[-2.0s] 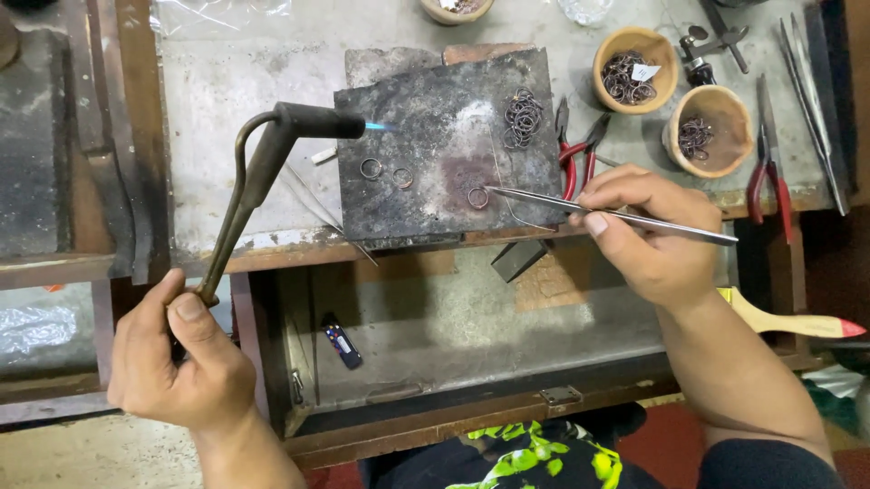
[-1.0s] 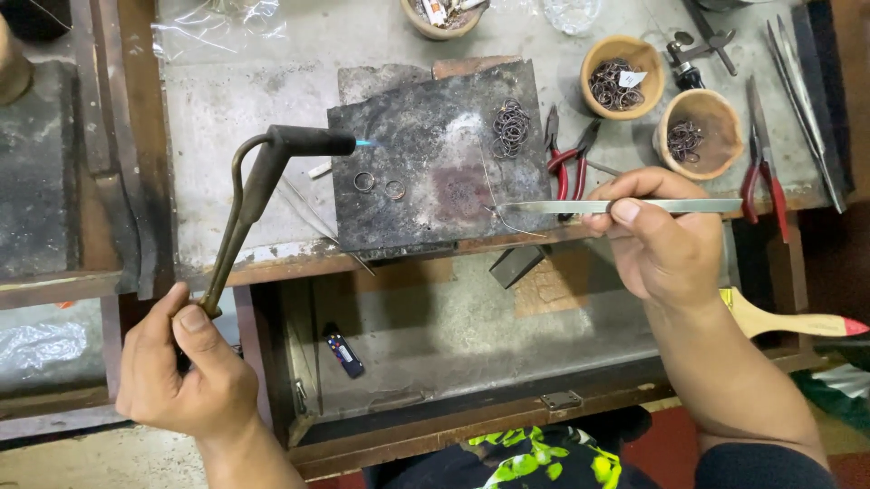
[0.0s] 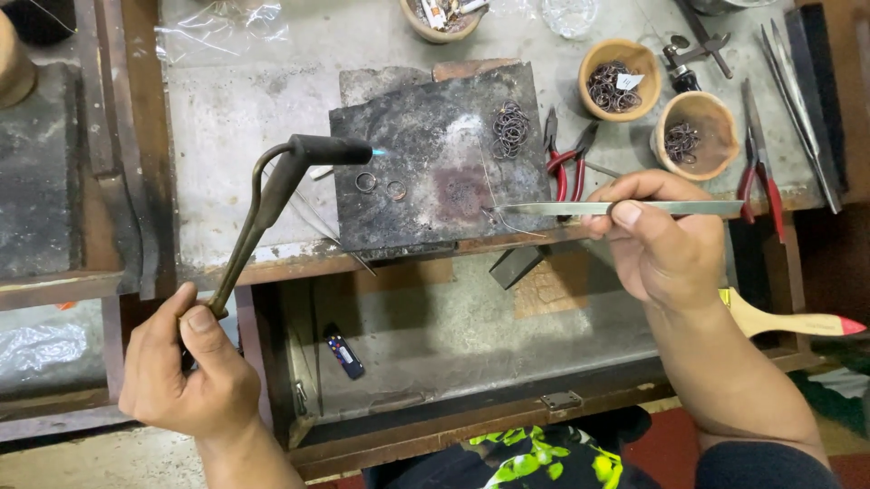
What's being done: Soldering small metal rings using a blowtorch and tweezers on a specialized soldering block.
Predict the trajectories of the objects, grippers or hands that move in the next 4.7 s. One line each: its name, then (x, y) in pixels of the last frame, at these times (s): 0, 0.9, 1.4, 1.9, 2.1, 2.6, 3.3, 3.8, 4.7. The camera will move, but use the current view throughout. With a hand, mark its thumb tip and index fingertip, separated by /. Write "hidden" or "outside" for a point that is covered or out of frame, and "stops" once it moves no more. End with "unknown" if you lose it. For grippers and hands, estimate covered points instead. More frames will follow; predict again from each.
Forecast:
brass blowtorch with black nozzle: (268, 213) (240, 203) (218, 195) (300, 216) (333, 223) (344, 226) (338, 226) (328, 228) (335, 235)
long steel tweezers: (621, 208) (649, 195) (506, 204) (540, 276) (549, 301) (575, 249) (573, 239) (574, 244) (555, 254)
small metal ring: (489, 209) (507, 145) hidden hidden hidden hidden hidden hidden hidden
small metal ring: (396, 190) (396, 190) (396, 190) (464, 187) (458, 204) (450, 202) (448, 202) stops
left hand: (190, 311)/(185, 288) (168, 311)/(172, 290) (153, 313)/(157, 293) (210, 310)/(207, 287) (232, 303)/(228, 284) (239, 300)/(241, 284) (235, 299)/(233, 288) (228, 305)/(223, 289) (222, 309)/(220, 292)
right hand: (620, 209)/(607, 200) (636, 192)/(634, 176) (485, 209)/(485, 193) (525, 276)/(528, 268) (529, 308)/(537, 295) (558, 247)/(560, 238) (566, 242)/(564, 232) (567, 248)/(565, 235) (550, 260)/(551, 247)

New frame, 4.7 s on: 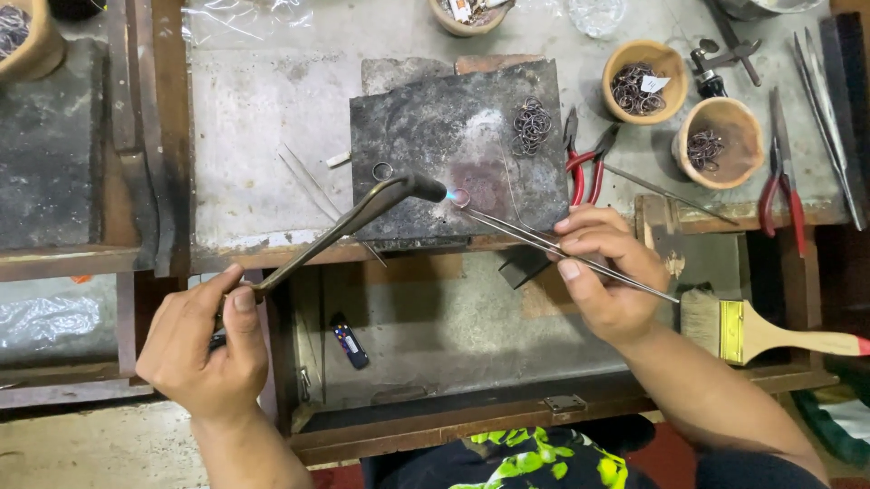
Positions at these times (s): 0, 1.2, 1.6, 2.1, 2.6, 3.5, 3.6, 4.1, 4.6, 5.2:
brass blowtorch with black nozzle: (351, 223) (350, 222) (349, 224) (349, 225) (349, 224) (342, 224) (341, 224) (334, 223) (341, 223) (333, 220)
left hand: (237, 290)/(236, 273) (237, 291)/(236, 275) (236, 292)/(234, 278) (235, 292)/(233, 278) (236, 291)/(235, 277) (230, 291)/(229, 277) (230, 292)/(229, 278) (220, 294)/(222, 280) (228, 292)/(227, 278) (224, 289)/(225, 273)

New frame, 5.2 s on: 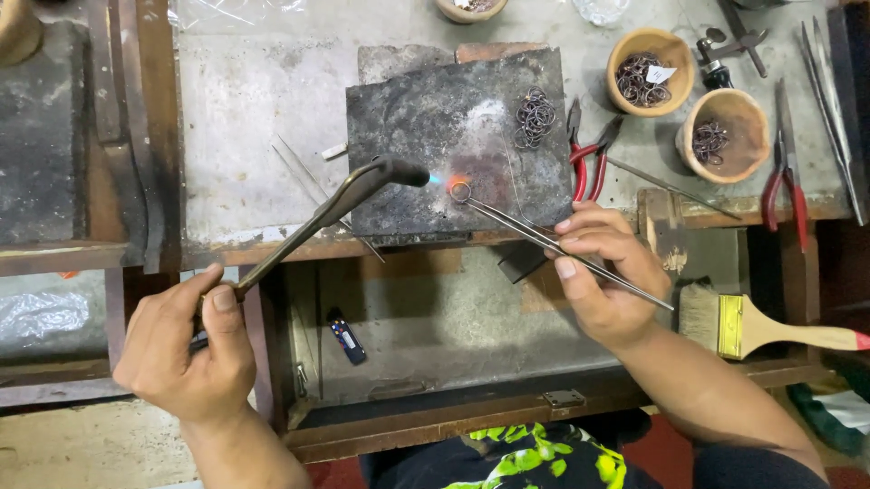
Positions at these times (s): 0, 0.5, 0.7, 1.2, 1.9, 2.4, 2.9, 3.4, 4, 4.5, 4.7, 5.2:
brass blowtorch with black nozzle: (328, 215) (323, 208) (342, 212) (331, 205) (331, 211) (343, 218) (271, 192) (269, 193) (336, 221) (352, 223) (353, 215) (348, 227)
long steel tweezers: (570, 254) (571, 253) (571, 254) (572, 254) (571, 254) (570, 253) (599, 240) (592, 213) (609, 212) (605, 225) stops
thin solder wire: (515, 196) (515, 196) (515, 196) (515, 196) (515, 196) (515, 196) (515, 196) (515, 196) (536, 229) (524, 241) stops
left hand: (215, 287)/(215, 270) (213, 284)/(215, 269) (229, 286)/(228, 269) (222, 285)/(222, 270) (221, 285)/(222, 270) (225, 287)/(226, 273) (180, 288)/(189, 272) (177, 291)/(183, 272) (219, 292)/(219, 274) (238, 290)/(235, 272) (250, 285)/(240, 267) (231, 292)/(230, 272)
right hand: (563, 261)/(567, 248) (563, 261)/(565, 248) (564, 260)/(566, 247) (565, 261)/(569, 248) (563, 261)/(566, 248) (564, 260)/(566, 246) (588, 243)/(593, 229) (580, 206)/(586, 199) (619, 213)/(609, 202) (606, 226)/(595, 217) stops

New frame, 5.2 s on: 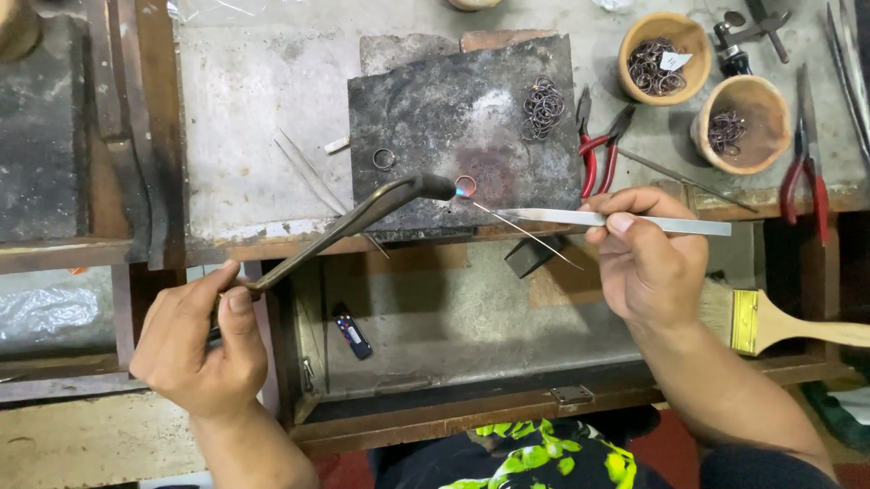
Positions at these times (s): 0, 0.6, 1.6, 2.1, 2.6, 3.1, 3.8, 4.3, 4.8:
brass blowtorch with black nozzle: (351, 223) (354, 221) (367, 222) (370, 223) (366, 220) (368, 221) (326, 204) (355, 221) (338, 213)
long steel tweezers: (614, 220) (610, 219) (609, 219) (609, 218) (615, 216) (637, 216) (605, 220) (618, 223) (603, 223)
thin solder wire: (529, 235) (523, 231) (522, 231) (523, 231) (530, 225) (548, 215) (519, 183) (517, 184) (527, 186)
left hand: (233, 290)/(232, 269) (238, 289)/(235, 265) (256, 283)/(254, 266) (258, 282)/(257, 265) (252, 284)/(250, 264) (254, 282)/(254, 265) (222, 287)/(218, 263) (241, 284)/(241, 269) (225, 289)/(225, 268)
right hand: (616, 221)/(605, 212) (610, 219)/(600, 211) (608, 218)/(596, 210) (608, 217)/(596, 209) (619, 216)/(606, 206) (638, 216)/(631, 205) (589, 217)/(589, 197) (608, 226)/(610, 210) (595, 218)/(590, 210)

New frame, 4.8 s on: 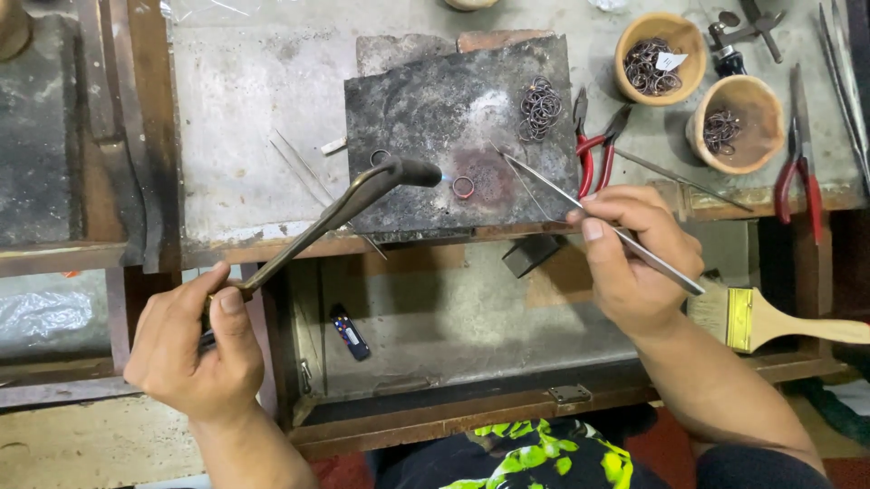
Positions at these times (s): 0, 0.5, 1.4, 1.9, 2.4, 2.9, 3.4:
brass blowtorch with black nozzle: (336, 215) (332, 215) (367, 224) (365, 226) (364, 224) (369, 223) (371, 223)
long steel tweezers: (601, 223) (617, 203) (609, 217) stops
thin solder wire: (525, 186) (527, 205) (523, 229) stops
left hand: (223, 292)/(223, 270) (223, 290)/(220, 268) (253, 288)/(249, 268) (250, 290)/(247, 267) (250, 287)/(246, 267) (255, 286)/(254, 266) (260, 284)/(255, 264)
right hand: (593, 218)/(588, 210) (620, 203)/(607, 195) (610, 216)/(597, 204) stops

